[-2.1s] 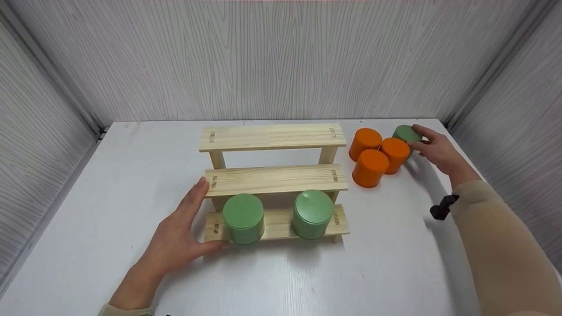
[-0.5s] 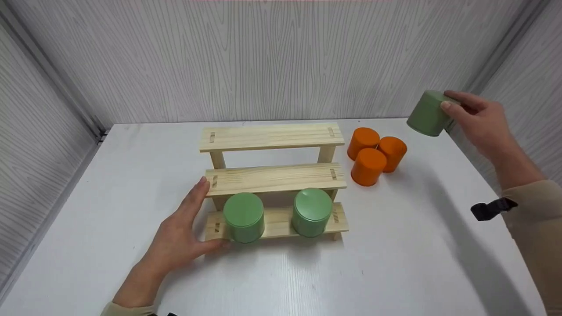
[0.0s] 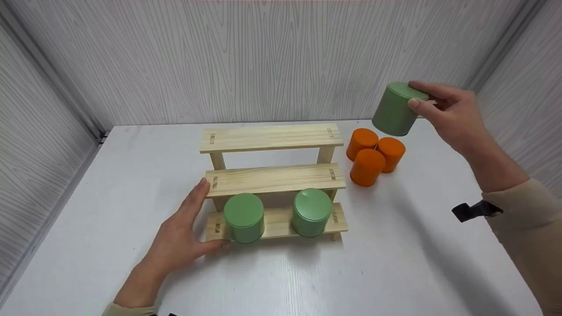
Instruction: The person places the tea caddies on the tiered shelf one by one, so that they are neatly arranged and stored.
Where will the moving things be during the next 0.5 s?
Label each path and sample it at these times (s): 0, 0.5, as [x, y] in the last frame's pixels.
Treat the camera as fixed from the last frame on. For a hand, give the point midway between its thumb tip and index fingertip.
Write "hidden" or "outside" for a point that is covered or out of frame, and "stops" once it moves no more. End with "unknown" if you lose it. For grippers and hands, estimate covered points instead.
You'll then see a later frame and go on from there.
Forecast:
green tea caddy: [398, 109] [356, 120]
right hand: [404, 91] [361, 102]

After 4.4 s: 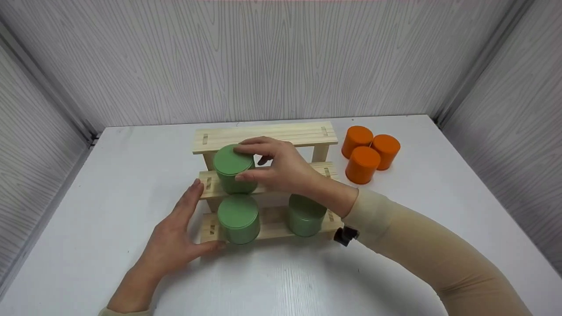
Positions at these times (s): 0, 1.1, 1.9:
right hand: [232, 159] [234, 158] [254, 149]

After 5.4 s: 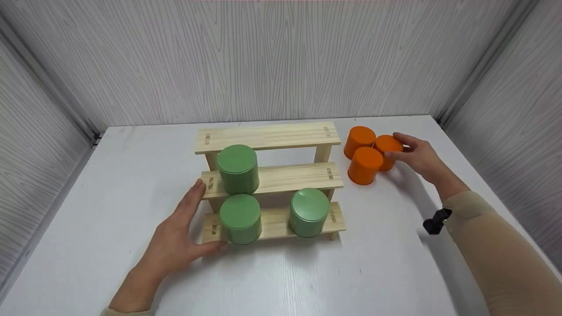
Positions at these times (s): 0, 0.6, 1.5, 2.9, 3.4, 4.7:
orange tea caddy: [388, 152] [387, 152] [402, 148] [395, 133] [374, 140] [323, 154]
right hand: [385, 138] [385, 139] [402, 132] [396, 117] [374, 122] [323, 139]

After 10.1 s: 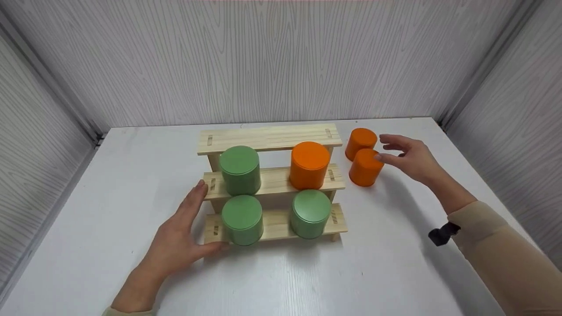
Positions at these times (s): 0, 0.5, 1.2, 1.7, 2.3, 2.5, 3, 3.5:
orange tea caddy: [366, 168] [366, 167] [364, 168] [364, 169] [372, 161] [376, 155] [380, 134] [357, 111]
right hand: [373, 142] [367, 150] [365, 154] [364, 154] [373, 145] [376, 139] [383, 115] [363, 92]

